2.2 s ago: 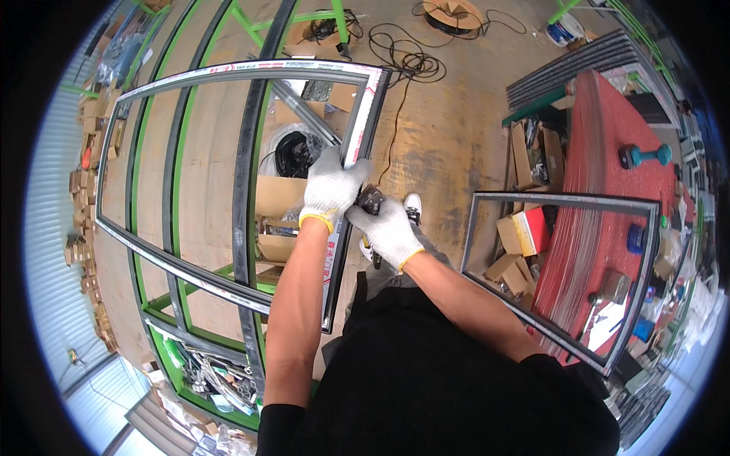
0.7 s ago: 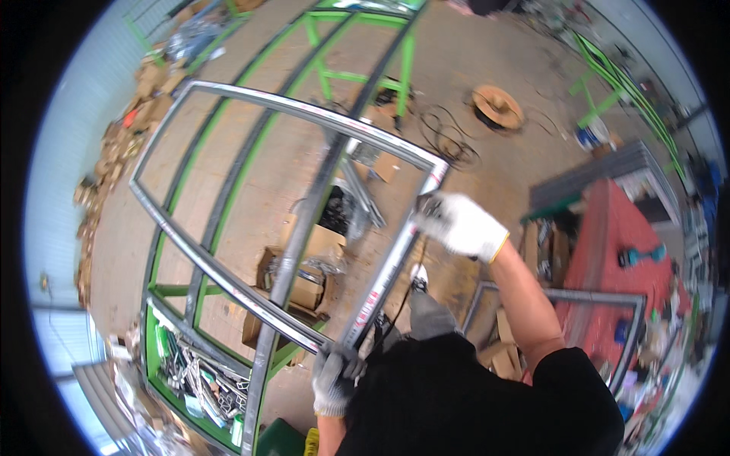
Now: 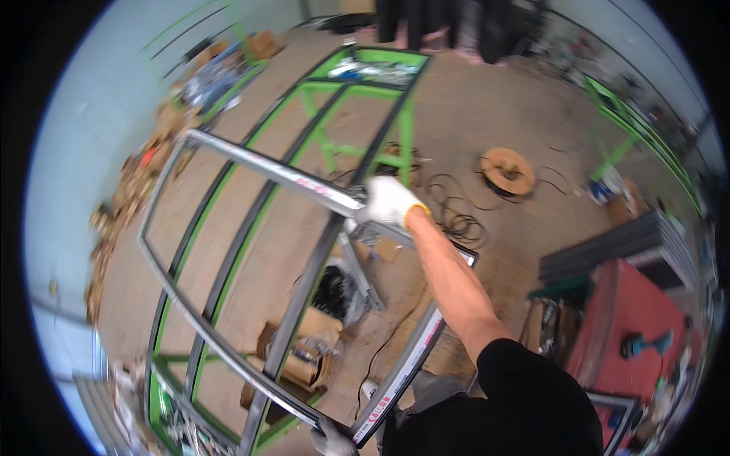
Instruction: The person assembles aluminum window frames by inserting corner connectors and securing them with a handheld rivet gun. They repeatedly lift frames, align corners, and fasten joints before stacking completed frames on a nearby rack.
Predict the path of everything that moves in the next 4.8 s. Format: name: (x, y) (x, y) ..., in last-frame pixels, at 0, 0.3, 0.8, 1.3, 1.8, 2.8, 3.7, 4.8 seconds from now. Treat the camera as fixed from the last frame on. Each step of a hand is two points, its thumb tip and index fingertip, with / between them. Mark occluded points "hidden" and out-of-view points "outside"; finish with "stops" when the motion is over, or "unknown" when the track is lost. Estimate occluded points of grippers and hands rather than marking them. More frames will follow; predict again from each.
gray aluminum window frame: (291, 285) (338, 187) (599, 285) (522, 428) (539, 438) stops
cutting pliers with yellow-black handles: (360, 194) (534, 173) hidden outside outside outside outside outside
long black rubber seal strip: (371, 365) (430, 315) (388, 294) (515, 319) (542, 387) (529, 348) (474, 366) (424, 375)
left hand: (319, 417)/(328, 416) (301, 325)/(296, 320) (383, 115)/(385, 111) (575, 322)/(589, 312) (599, 367)/(610, 360) (583, 361)/(585, 344) (513, 336)/(504, 326) (438, 414)/(431, 408)
right hand: (352, 223)/(359, 206) (518, 202)/(544, 184) unknown

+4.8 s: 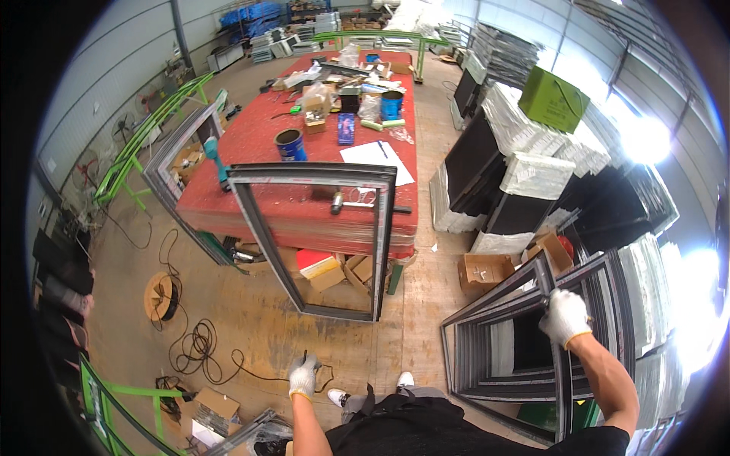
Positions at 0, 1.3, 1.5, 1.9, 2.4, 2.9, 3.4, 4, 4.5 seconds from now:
gray aluminum window frame: (508, 348) (248, 208) (200, 231) (162, 333) (210, 425) outside outside outside outside
cutting pliers with yellow-black handles: (549, 302) (597, 31) (341, 79) (250, 139) (174, 276) (177, 338) (216, 390) (212, 401) (198, 393)
long black rubber seal strip: (274, 377) (233, 386) (229, 386) (220, 386) (245, 389) (276, 430) outside (224, 434) (192, 422)
left hand: (310, 355)/(313, 360) (252, 334)/(266, 338) (211, 350)/(224, 353) (215, 415)/(220, 413) (261, 442)/(273, 437) outside outside outside/(246, 453) (202, 433)/(210, 433)
right hand: (549, 319)/(556, 306) (516, 61)/(530, 59) (434, 80)/(438, 75) (243, 158)/(242, 154) (178, 288)/(176, 286) (180, 353)/(180, 350) (201, 404)/(204, 399) (219, 403)/(229, 403) (209, 386)/(210, 389)

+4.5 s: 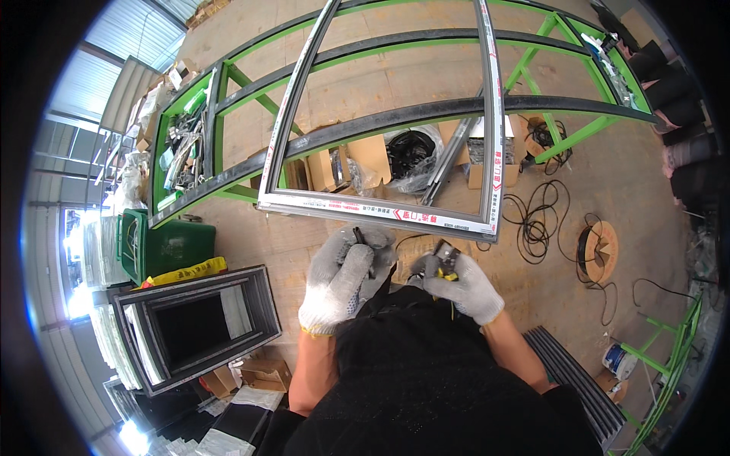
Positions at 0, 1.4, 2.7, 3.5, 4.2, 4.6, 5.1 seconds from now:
cutting pliers with yellow-black handles: (445, 260) (420, 261) (532, 200) (496, 264) (510, 250) (512, 248) (522, 249)
long black rubber seal strip: (408, 238) (379, 249) (384, 248) (418, 245) (438, 236) (438, 236) (441, 246)
left hand: (368, 246)/(379, 235) (371, 262)/(372, 250) (347, 254)/(351, 242) (366, 228)/(363, 224) (386, 220)/(380, 224) (382, 218)/(382, 220) (374, 220)/(378, 221)
right hand: (424, 286)/(426, 278) (445, 282)/(414, 244) (527, 228)/(525, 181) (494, 286)/(485, 272) (517, 267)/(506, 247) (520, 268)/(512, 247) (510, 264)/(519, 247)

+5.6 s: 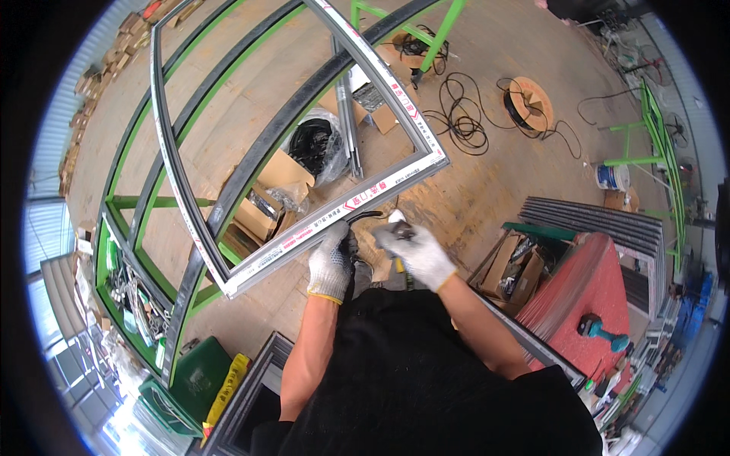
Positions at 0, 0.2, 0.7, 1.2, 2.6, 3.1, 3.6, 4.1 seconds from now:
gray aluminum window frame: (274, 125) (275, 126) (271, 116) (271, 111) (192, 164) (204, 112) (219, 121) (218, 131)
cutting pliers with yellow-black handles: (400, 236) (371, 224) (456, 177) (445, 184) (306, 205) (297, 164) (324, 213) (321, 259)
long black rubber seal strip: (367, 214) (359, 217) (391, 202) (379, 205) (326, 291) (318, 250) (303, 309) (289, 271)
left hand: (339, 224)/(340, 220) (338, 221)/(342, 215) (331, 224)/(333, 230) (326, 224)/(328, 228) (299, 294)/(310, 284) (293, 313)/(305, 307) (260, 328)/(271, 324) (261, 301)/(271, 294)
right hand: (380, 235)/(382, 237) (352, 219)/(351, 220) (437, 170)/(437, 175) (436, 169)/(433, 173) (296, 214)/(292, 194) (318, 171)/(287, 160) (324, 242)/(295, 230) (325, 287)/(311, 280)

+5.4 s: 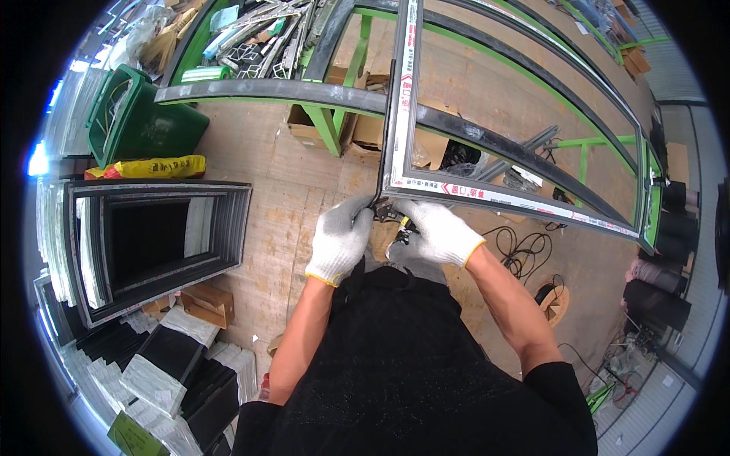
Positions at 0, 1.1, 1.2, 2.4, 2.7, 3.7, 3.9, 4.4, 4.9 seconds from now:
gray aluminum window frame: (525, 108) (525, 108) (525, 108) (484, 110) (484, 105) (489, 102) (489, 104) (485, 106) (481, 104)
cutting pliers with yellow-black handles: (397, 219) (409, 230) (414, 230) (365, 173) stops
long black rubber seal strip: (378, 201) (382, 199) (381, 198) (388, 190) (387, 187) (387, 183) (387, 184) (381, 179) (381, 179)
left hand: (365, 210)/(368, 199) (371, 204)/(372, 201) (371, 204)/(371, 200) (399, 193)/(396, 192) (399, 187)/(398, 193) (398, 184)/(395, 188) (395, 184)/(394, 186) (386, 185)/(389, 183) (387, 182)/(388, 182)
right hand: (417, 235)/(396, 204) (417, 253)/(414, 244) (425, 256)/(420, 247) (385, 177)/(371, 164) (384, 180)/(370, 167) (382, 174)/(369, 155) (377, 176)/(368, 159) (383, 164)/(369, 157) (380, 167)/(364, 158)

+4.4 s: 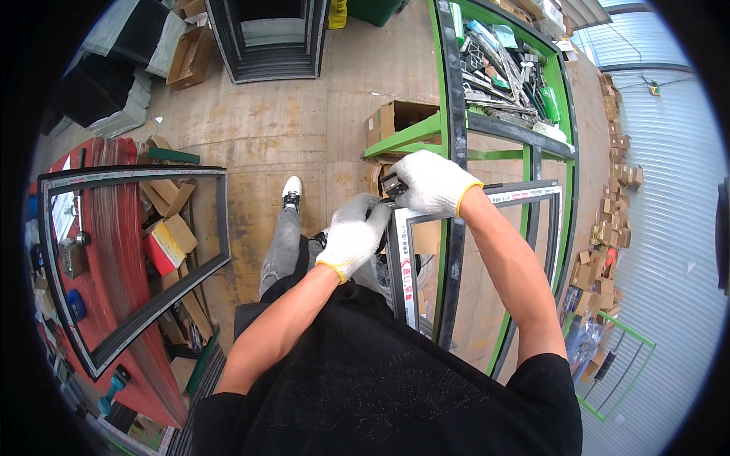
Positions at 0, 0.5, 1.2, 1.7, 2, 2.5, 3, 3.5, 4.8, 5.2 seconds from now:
gray aluminum window frame: (479, 274) (478, 270) (486, 294) (475, 298) (474, 308) (464, 294) (464, 284) (455, 247) (459, 345) (452, 353)
cutting pliers with yellow-black handles: (392, 185) (391, 183) (448, 289) (312, 245) (329, 231) (357, 311) (353, 314) (340, 300) (374, 356) (382, 430)
long black rubber seal strip: (384, 202) (383, 201) (368, 203) (369, 235) (365, 247) (349, 247) (355, 241) (348, 211) (361, 379) (379, 383)
left hand: (382, 208)/(380, 210) (383, 208)/(379, 209) (393, 189)/(383, 195) (372, 197)/(366, 201) (372, 198)/(367, 197) (341, 130)/(337, 131) (345, 89)/(347, 94) (360, 101)/(341, 110) (372, 280)/(387, 267) (366, 260)/(383, 255)
right hand: (401, 199)/(402, 185) (398, 197)/(400, 180) (426, 286)/(429, 270) (306, 228)/(308, 233) (335, 211)/(327, 210) (364, 291)/(365, 304) (371, 308)/(368, 315) (366, 304)/(363, 302) (383, 351)/(380, 351) (390, 424)/(386, 422)

